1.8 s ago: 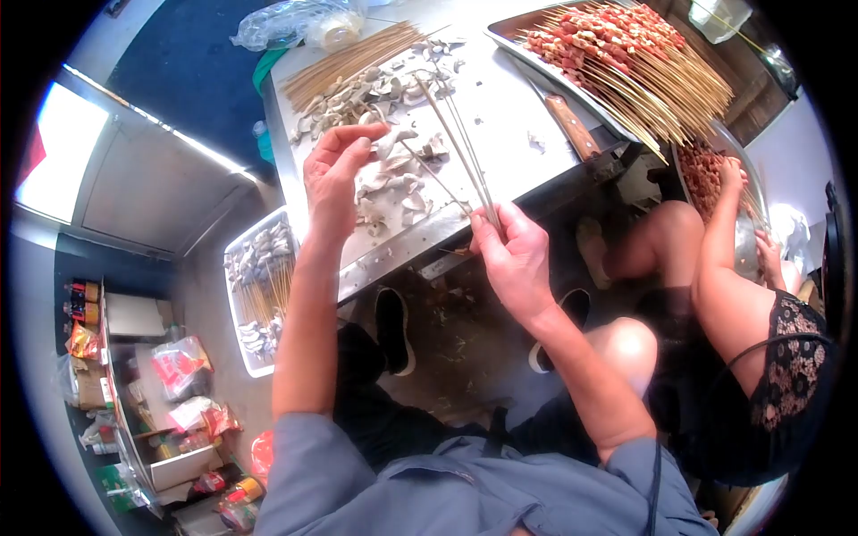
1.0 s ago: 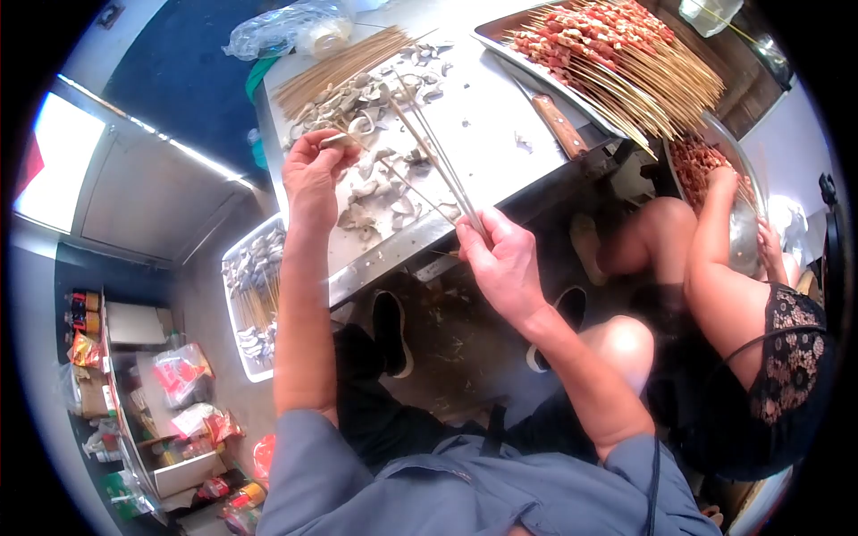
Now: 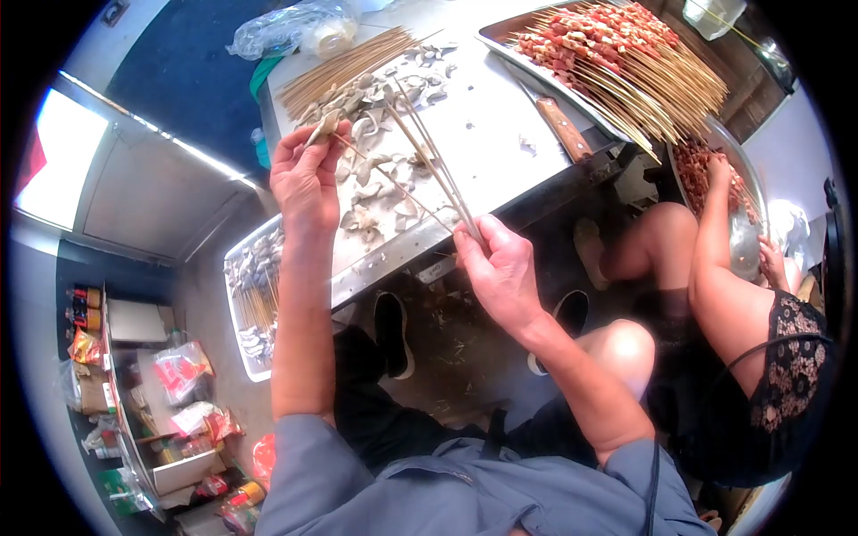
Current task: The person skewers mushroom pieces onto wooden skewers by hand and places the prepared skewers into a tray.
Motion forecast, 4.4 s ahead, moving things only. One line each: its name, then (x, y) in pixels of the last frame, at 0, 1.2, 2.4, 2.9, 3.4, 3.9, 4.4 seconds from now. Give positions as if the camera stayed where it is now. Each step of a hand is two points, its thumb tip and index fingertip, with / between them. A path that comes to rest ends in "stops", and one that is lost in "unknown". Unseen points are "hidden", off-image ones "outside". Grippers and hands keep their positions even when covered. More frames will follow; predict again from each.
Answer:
bunch of bare wooden skewers: (434, 163) (464, 155) (481, 142) (445, 158) (451, 157) (474, 143) (470, 137)
mushroom skewer: (385, 177) (413, 154) (422, 137) (391, 165) (393, 165) (414, 138) (413, 133)
gray mushroom piece: (324, 129) (383, 135) hidden hidden hidden hidden hidden
gray mushroom piece: hidden hidden (361, 130) (328, 123) (335, 114) hidden hidden
left hand: (317, 136)/(313, 128) (356, 144)/(378, 127) (371, 132)/(368, 125) (318, 124)/(328, 116) (312, 124)/(320, 118) (328, 124)/(337, 116) (350, 128)/(348, 127)
right hand: (459, 234)/(464, 242) (476, 220)/(475, 227) (490, 214)/(489, 218) (471, 229)/(475, 240) (471, 228)/(473, 235) (484, 218)/(483, 224) (483, 210)/(485, 220)

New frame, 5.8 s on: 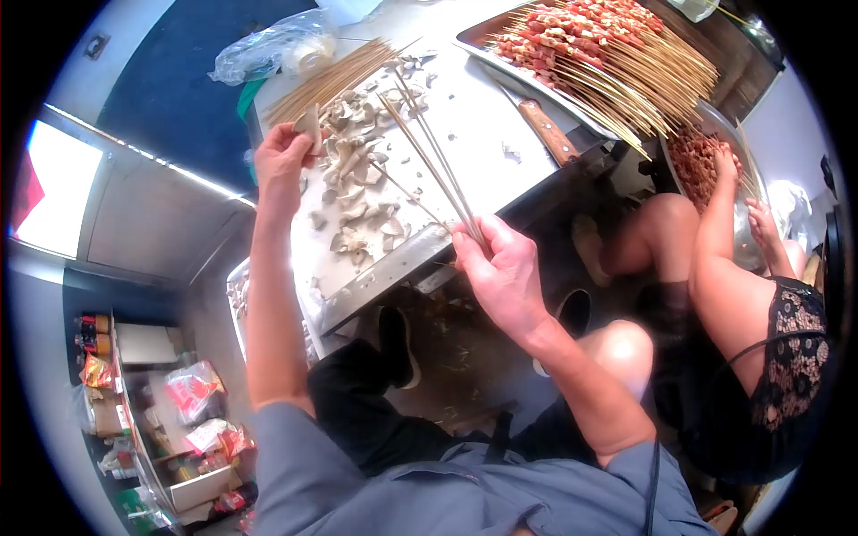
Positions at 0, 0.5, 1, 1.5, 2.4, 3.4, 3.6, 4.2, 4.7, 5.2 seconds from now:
bunch of bare wooden skewers: (436, 158) (419, 173) (416, 177) (414, 178) (447, 158) (415, 177) (415, 177) (458, 164) (447, 160) (429, 171)
mushroom skewer: (379, 169) (364, 186) (361, 189) (359, 190) (382, 160) (364, 196) (365, 196) (384, 154) (383, 161) (368, 184)
gray mushroom piece: (308, 126) (303, 150) (311, 153) (320, 155) hidden hidden hidden hidden hidden hidden
left hand: (308, 131)/(309, 126) (308, 155)/(302, 142) (292, 155)/(301, 142) (304, 164)/(307, 150) (360, 180)/(352, 182) (294, 162)/(296, 153) (295, 162)/(297, 154) (320, 168)/(325, 157) (341, 179)/(342, 169) (309, 168)/(306, 147)
right hand: (459, 236)/(460, 241) (445, 248)/(447, 253) (444, 253)/(445, 259) (443, 252)/(443, 258) (456, 236)/(453, 237) (443, 251)/(445, 259) (443, 251)/(445, 260) (459, 233)/(457, 236) (458, 234)/(456, 238) (448, 250)/(447, 257)

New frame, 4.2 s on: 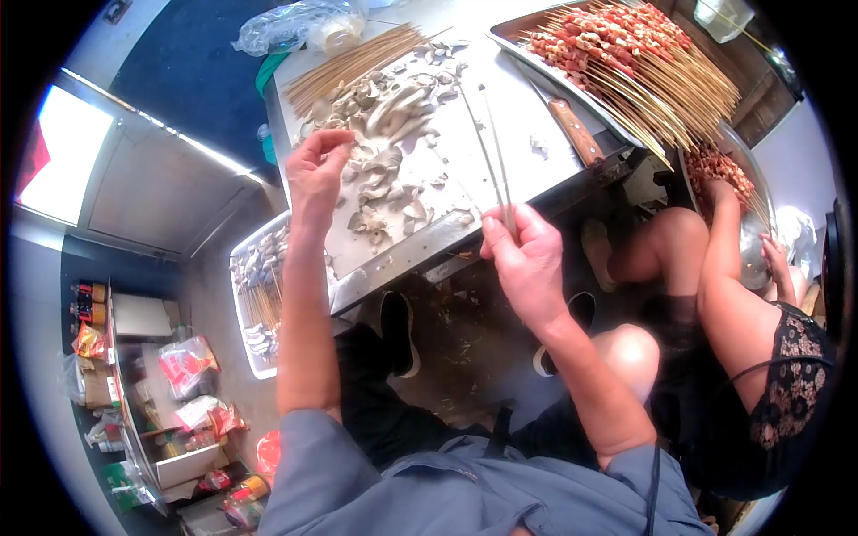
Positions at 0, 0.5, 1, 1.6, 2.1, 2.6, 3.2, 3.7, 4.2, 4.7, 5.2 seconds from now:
bunch of bare wooden skewers: (492, 153) (482, 148) (462, 157) (451, 163) (450, 162) (450, 161) (454, 159) (456, 158) (454, 159) (452, 160) (462, 157)
mushroom skewer: (418, 134) (416, 142) (399, 163) (390, 170) (387, 174) (388, 170) (393, 167) (394, 170) (389, 171) (391, 174) (397, 171)
gray mushroom piece: hidden hidden (334, 137) (339, 133) (336, 137) (333, 137) (347, 130) (351, 126) hidden hidden hidden
left hand: (346, 143)/(352, 133) (364, 157)/(367, 148) (334, 142)/(332, 121) (326, 137)/(321, 127) (320, 134)/(329, 126) (318, 134)/(330, 127) (330, 132)/(335, 121) (341, 137)/(341, 124) (325, 133)/(332, 125) (322, 135)/(333, 127) (338, 139)/(347, 131)
right hand: (488, 222)/(485, 225) (486, 223)/(483, 227) (475, 238)/(473, 245) stops

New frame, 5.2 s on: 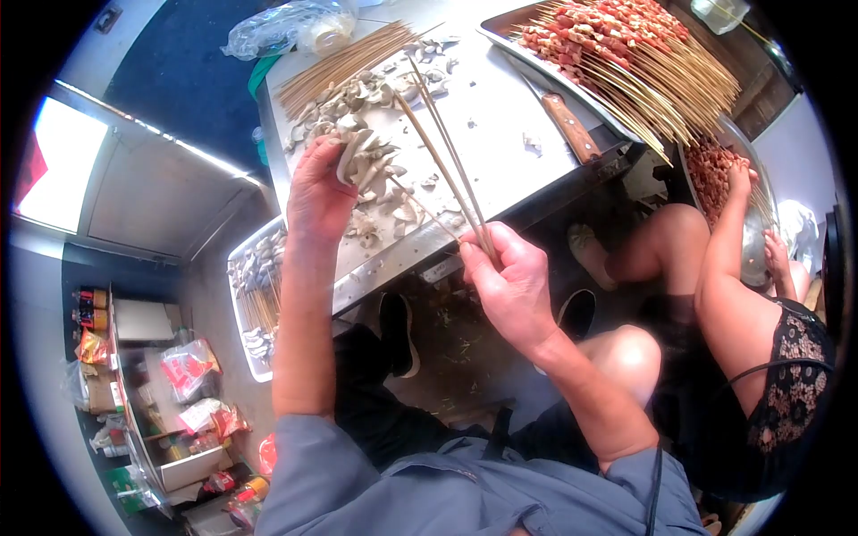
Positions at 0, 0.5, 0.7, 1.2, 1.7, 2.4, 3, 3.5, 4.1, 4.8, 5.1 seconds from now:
bunch of bare wooden skewers: (449, 158) (458, 156) (453, 165) (487, 154) (504, 135) (489, 134) (470, 145) (468, 146) (474, 146) (485, 144) (476, 135)
mushroom skewer: (383, 174) (427, 188) (436, 197) (465, 215) (469, 176) (460, 182) (441, 191) (439, 193) (445, 190) (454, 184) (428, 167)
gray mushroom piece: hidden hidden hidden hidden hidden hidden (392, 135) (410, 142) (417, 135) hidden hidden
left hand: (325, 143)/(334, 134) (397, 152)/(398, 156) (412, 158)/(408, 162) (451, 181)/(446, 187) (409, 104)/(408, 101) (406, 102)/(404, 102) (389, 129)/(389, 117) (389, 140)/(390, 127) (394, 140)/(399, 127) (424, 162)/(421, 146) (375, 141)/(367, 128)
right hand: (466, 247)/(467, 250) (472, 239)/(465, 234) (470, 247)/(463, 239) (475, 238)/(468, 234) (491, 215)/(484, 217) (485, 218)/(477, 222) (474, 231)/(467, 228) (473, 234)/(466, 232) (476, 227)/(468, 233) (482, 223)/(473, 231) (481, 219)/(474, 235)

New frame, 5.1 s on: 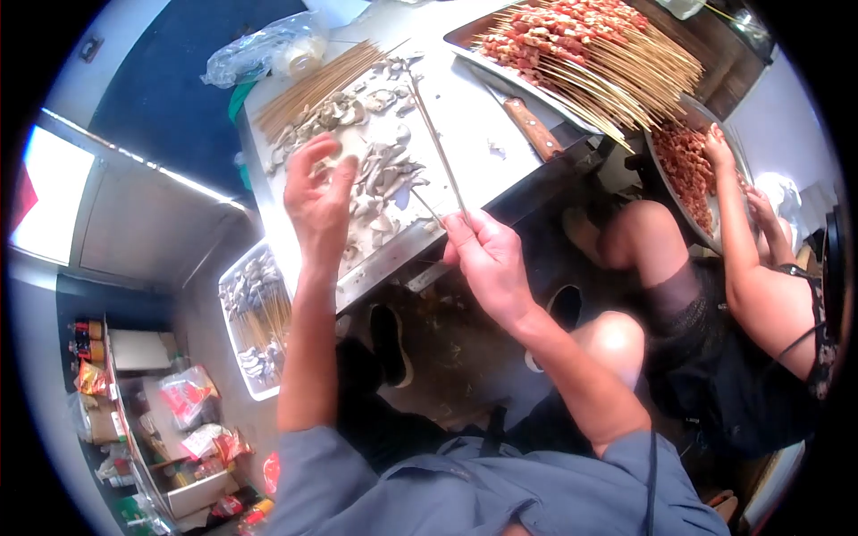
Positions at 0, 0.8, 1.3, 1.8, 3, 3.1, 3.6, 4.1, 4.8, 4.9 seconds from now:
bunch of bare wooden skewers: (438, 145) (373, 212) (360, 225) (363, 233) (389, 231) (392, 227) (391, 226) (398, 221) (385, 220) (385, 219)
mushroom skewer: (397, 178) (321, 213) (298, 228) (306, 229) (305, 232) (309, 231) (322, 229) (335, 224) (331, 226) (336, 230)
mushroom skewer: (369, 230) (294, 232) (282, 261) (281, 261) (278, 255) (282, 254) (293, 254) (310, 250) (310, 257) (316, 259)
left hand: (347, 159)/(339, 147) (292, 206)/(298, 187) (269, 222)/(271, 208) (282, 218)/(283, 202) (280, 223)/(275, 198) (286, 224)/(281, 197) (296, 223)/(296, 198) (308, 218)/(313, 197) (292, 219)/(298, 209) (299, 218)/(305, 209)
right hand: (449, 222)/(445, 238) (420, 268)/(430, 279) (414, 278)/(414, 273) (411, 289)/(410, 283) (416, 287)/(418, 291) (418, 288)/(420, 289) (418, 288)/(421, 290) (421, 283)/(424, 285) stops

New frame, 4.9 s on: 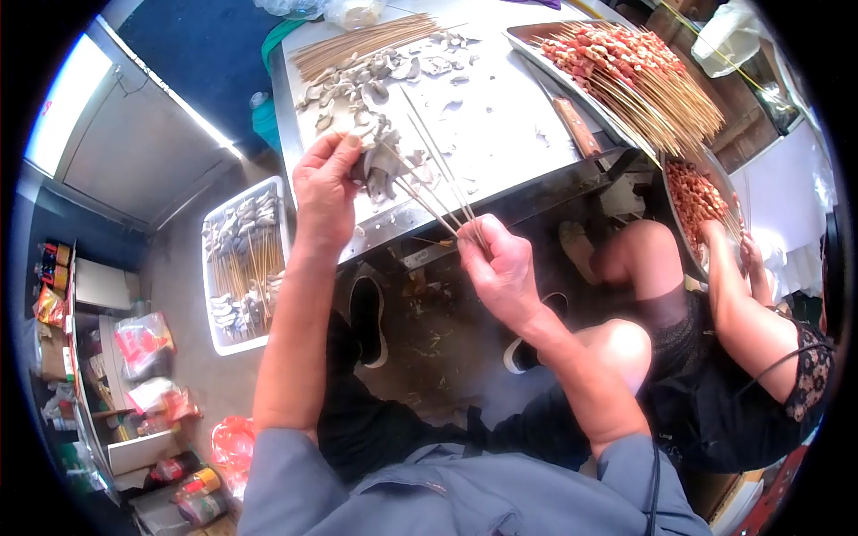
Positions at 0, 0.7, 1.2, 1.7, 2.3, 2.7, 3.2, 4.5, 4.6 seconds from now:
bunch of bare wooden skewers: (440, 163) (468, 175) (464, 172) (447, 162) (433, 150) (478, 183) (438, 177) (439, 178) (418, 186)
mushroom skewer: (387, 161) (423, 178) (422, 180) (429, 185) (427, 179) (458, 197) (417, 187) (387, 180) (315, 167)
mushroom skewer: (378, 172) (411, 189) (409, 191) (413, 191) (410, 186) (445, 207) (406, 197) (377, 190) (305, 176)
left hand: (350, 139)/(357, 132) (383, 148)/(389, 142) (390, 152)/(398, 147) (396, 159)/(405, 154) (399, 155)/(407, 152) (426, 170)/(435, 172) (392, 160)/(402, 162) (362, 170)/(352, 143) (281, 156)/(269, 136)
right hand: (462, 240)/(468, 243) (463, 246)/(464, 247) (458, 241)/(459, 243) (453, 218)/(447, 214) (455, 209)/(455, 196) (462, 217)/(457, 225) (433, 223)/(431, 237) (425, 235)/(418, 251) (419, 243)/(414, 260)

